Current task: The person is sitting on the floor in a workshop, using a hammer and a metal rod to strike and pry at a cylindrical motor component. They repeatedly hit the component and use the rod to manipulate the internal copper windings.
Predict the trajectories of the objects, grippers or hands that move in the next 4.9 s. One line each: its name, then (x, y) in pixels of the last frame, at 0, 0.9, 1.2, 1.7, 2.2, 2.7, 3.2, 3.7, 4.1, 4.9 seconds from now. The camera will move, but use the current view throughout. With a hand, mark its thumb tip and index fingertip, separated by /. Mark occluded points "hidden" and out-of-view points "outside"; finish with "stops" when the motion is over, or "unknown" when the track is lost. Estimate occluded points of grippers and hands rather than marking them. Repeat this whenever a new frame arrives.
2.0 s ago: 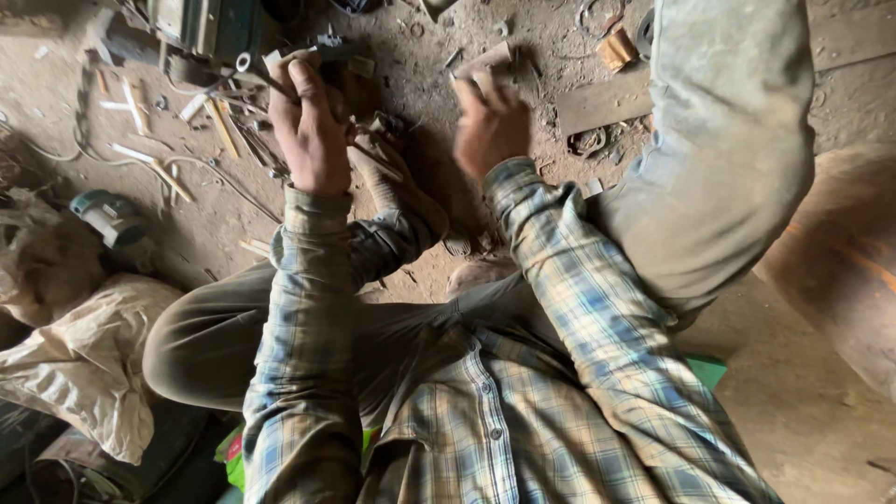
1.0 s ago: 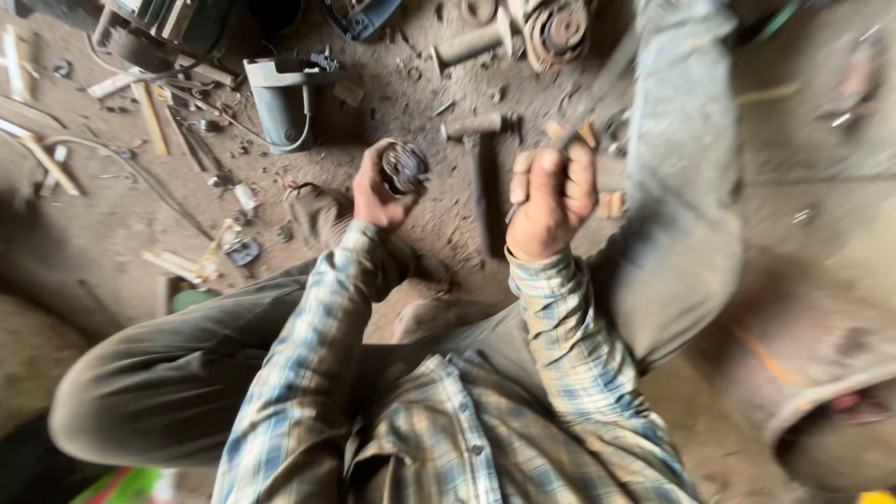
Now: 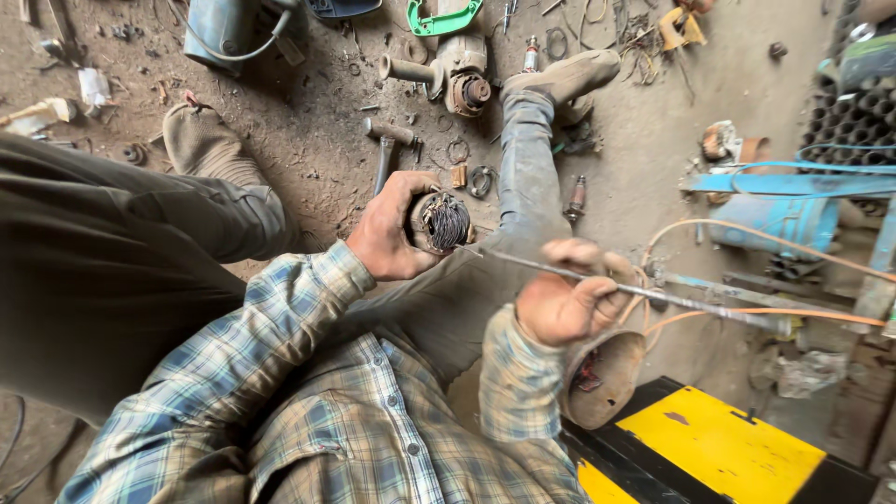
cylindrical motor stator with windings: (440, 223) (450, 233) (448, 242) (448, 249) (439, 242) (401, 217) (306, 138) (300, 118) (303, 120) (308, 126)
long thin metal rod: (630, 290) (529, 338) (488, 315) (474, 311) (450, 304) (480, 318) (487, 185) (404, 142) (414, 142) (365, 193)
left hand: (445, 246)/(434, 184) (455, 263)/(452, 196) (451, 274)/(450, 205) (441, 278)/(441, 216) (443, 273)/(428, 213) (406, 239)/(391, 188) (313, 162)/(289, 114) (300, 148)/(285, 95) (323, 99)/(338, 58) (375, 210)/(399, 203)
right hand: (597, 282)/(595, 253) (526, 349)/(528, 327) (515, 348)/(510, 325) (495, 349)/(490, 329) (459, 347)/(459, 323) (509, 360)/(493, 346) (452, 160)/(451, 154) (392, 133)/(400, 132) (403, 126)/(401, 128) (383, 180)/(393, 170)

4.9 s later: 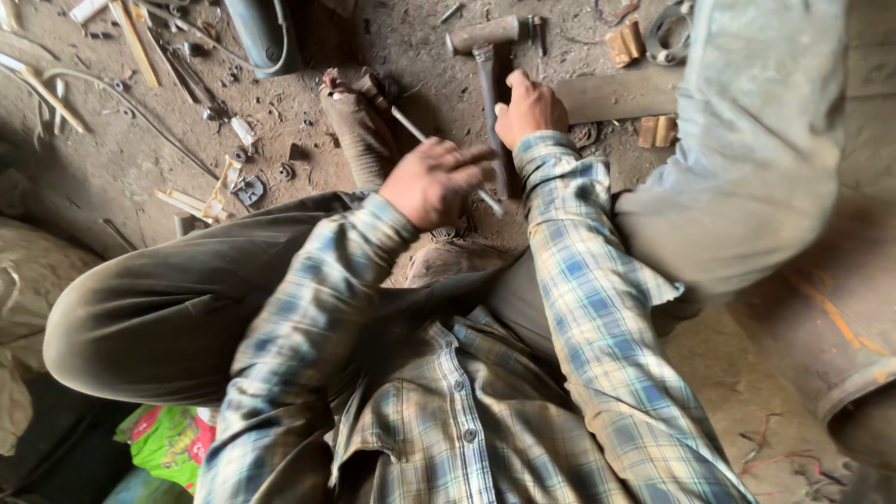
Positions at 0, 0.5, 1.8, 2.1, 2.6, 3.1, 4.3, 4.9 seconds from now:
long thin metal rod: (445, 161) (460, 135) (446, 119) (446, 116) (443, 116) (442, 112) (419, 110) (292, 65)
rusty metal hammer: (486, 59) (509, 59) (633, 197) (604, 220) (585, 236) (551, 215) (511, 164) (649, 17)
left hand: (462, 178)/(490, 162) (490, 158)/(512, 146) (476, 139)/(491, 133) (472, 128)/(485, 127) (463, 133)/(479, 122) (460, 129)/(473, 118) (453, 119)/(459, 116) (319, 57)/(313, 43)
right hand: (500, 106)/(512, 86) (519, 97)/(526, 99) (571, 239)/(600, 198) (559, 265)/(566, 251) (536, 264)/(548, 247) (507, 249)/(538, 213) (495, 223)/(519, 188) (579, 158)/(600, 104)

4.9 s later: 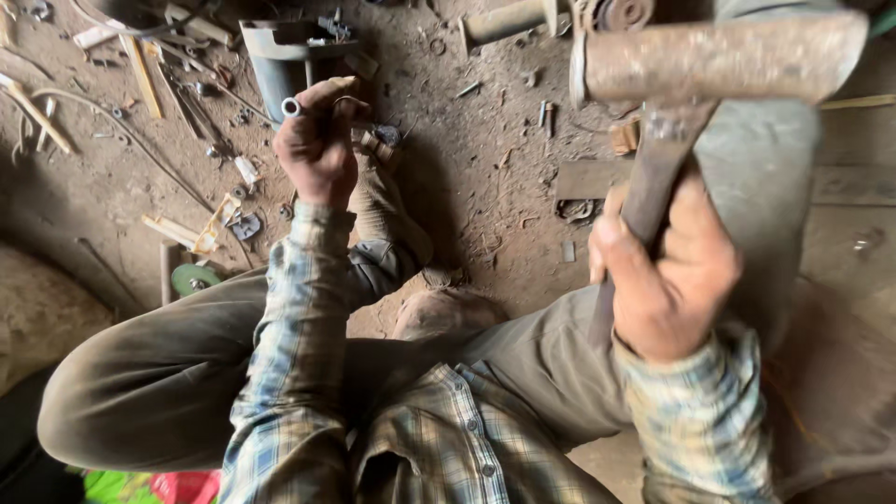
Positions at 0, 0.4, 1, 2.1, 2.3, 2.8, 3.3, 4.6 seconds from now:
cylindrical motor stator with windings: (379, 143) (379, 143) (379, 143) (391, 155) (401, 144) (402, 139) (429, 124) (429, 124)
long thin metal rod: (319, 113) (324, 77) (314, 85) (401, 106) (397, 104) (386, 100) (379, 84) (338, 105)
rusty metal hammer: (689, 101) (667, 118) (633, 127) (618, 120) (637, 123) (625, 96) (601, 77) outside
left hand: (344, 105)/(340, 93) (346, 63)/(360, 77) (324, 63)/(346, 87) (385, 142)/(365, 105) (395, 162)/(357, 105) (403, 120)/(359, 135) (388, 101)/(382, 124) (363, 141)/(348, 111)
right hand: (611, 218)/(631, 166) (609, 219)/(609, 198) (587, 229)/(587, 199) (576, 210)/(596, 146) (583, 222)/(610, 147) (580, 203)/(596, 128) (568, 189)/(576, 139) outside

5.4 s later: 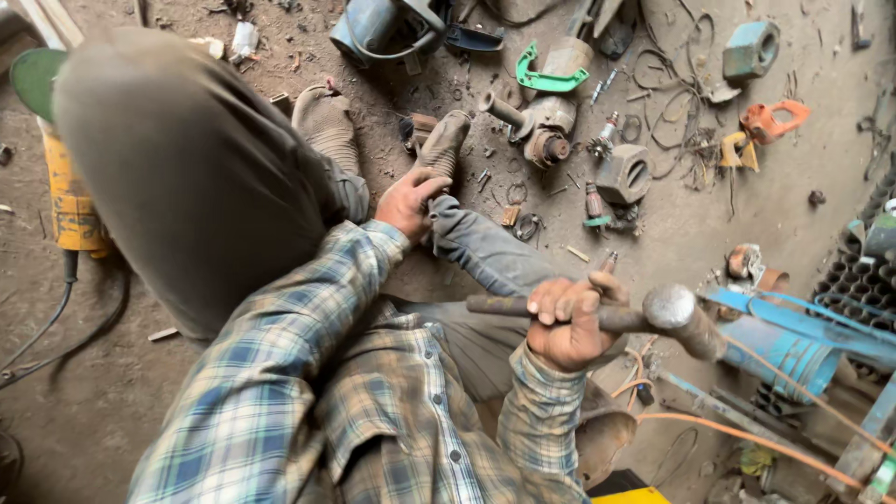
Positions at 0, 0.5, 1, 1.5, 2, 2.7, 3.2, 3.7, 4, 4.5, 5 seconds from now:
long thin metal rod: (426, 196) (439, 173) (432, 162) (433, 168) (429, 156) (431, 158) (431, 161) (363, 142) (399, 155) (390, 141) (396, 147)
rusty metal hammer: (658, 316) (654, 281) (631, 242) (605, 242) (533, 277) (504, 284) (506, 262) (551, 239) (595, 234) (546, 230) (551, 226)
left hand: (441, 213)/(445, 184) (453, 214)/(466, 182) (449, 195)/(458, 167) (449, 190)/(454, 168) (444, 172)/(448, 169) (444, 172)/(448, 164) (438, 186)/(444, 166) (346, 127)/(350, 125) (393, 141)/(393, 129) (397, 127)/(396, 122) (403, 136)/(405, 129)
right hand: (595, 302)/(601, 279) (586, 275)/(588, 255) (567, 255)/(566, 230) (543, 253)/(547, 230) (495, 251)/(510, 231) (480, 248)/(486, 230) (486, 242)/(488, 230) (520, 230)/(535, 217) (550, 221)/(569, 207) (529, 215)/(538, 203) (524, 216)/(532, 204)

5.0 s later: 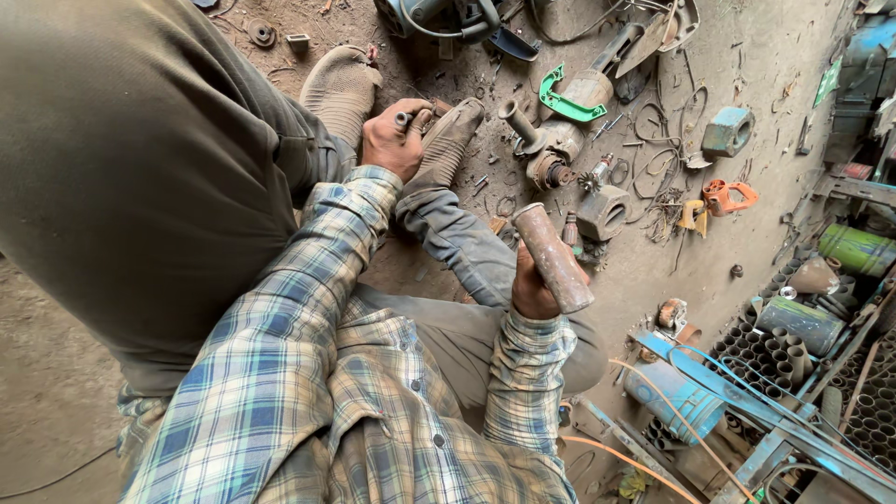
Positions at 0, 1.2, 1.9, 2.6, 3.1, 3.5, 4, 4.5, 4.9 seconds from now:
long thin metal rod: (410, 122) (425, 142) (434, 128) (444, 109) (427, 31) (442, 37) (461, 50) (450, 56) (470, 53)
rusty metal hammer: (552, 259) (464, 175) (462, 164) (558, 243) (564, 216) (565, 208) (642, 154) (495, 62) (509, 52)
left hand: (422, 113)/(426, 107) (446, 140)/(450, 117) (439, 143)/(446, 113) (450, 108)/(454, 91) (451, 20)/(451, 12) (450, 36)/(458, 21) (458, 55)/(467, 40) (456, 58)/(468, 37) (473, 46)/(483, 35)
right hand: (526, 241)/(540, 232) (498, 203)/(489, 194) (492, 204)/(489, 180) (532, 222)/(548, 205) (533, 206)/(557, 197) (531, 199)/(555, 186) (549, 129)/(565, 99) (533, 83)/(528, 69) (549, 98)/(554, 76)

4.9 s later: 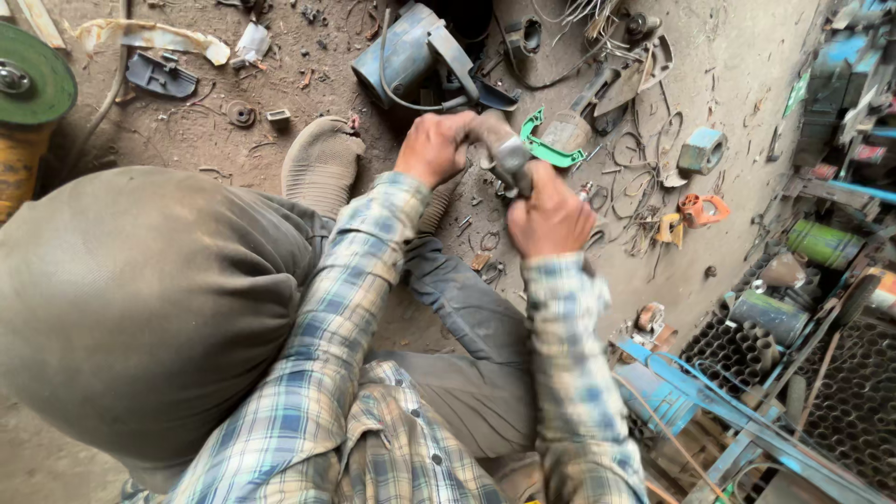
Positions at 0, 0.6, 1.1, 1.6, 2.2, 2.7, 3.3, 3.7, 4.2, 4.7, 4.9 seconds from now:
long thin metal rod: (466, 140) (488, 145) (489, 157) (504, 153) (474, 126) (474, 132) (481, 138) (478, 139) (448, 43) (612, 419) outside
rusty metal hammer: (504, 151) (637, 225) (579, 203) (593, 224) (572, 217) (568, 215) (608, 184) (548, 166) (550, 284) hidden hidden
left hand: (469, 133)/(478, 124) (475, 159)/(496, 148) (470, 162)/(489, 153) (491, 152)/(511, 139) (456, 135)/(480, 117) (457, 139)/(481, 122) (460, 146)/(484, 129) (462, 155)/(486, 134) (453, 44)/(458, 42) (628, 410)/(649, 404) outside
right hand: (543, 192)/(546, 173) (573, 220)/(590, 204) (555, 215)/(561, 208) (542, 242)/(556, 242) (524, 238)/(537, 234) (520, 239)/(533, 233) (571, 191)/(586, 176) (547, 199)/(558, 173) (543, 320)/(547, 309) (571, 348)/(569, 341) (652, 426)/(646, 410)

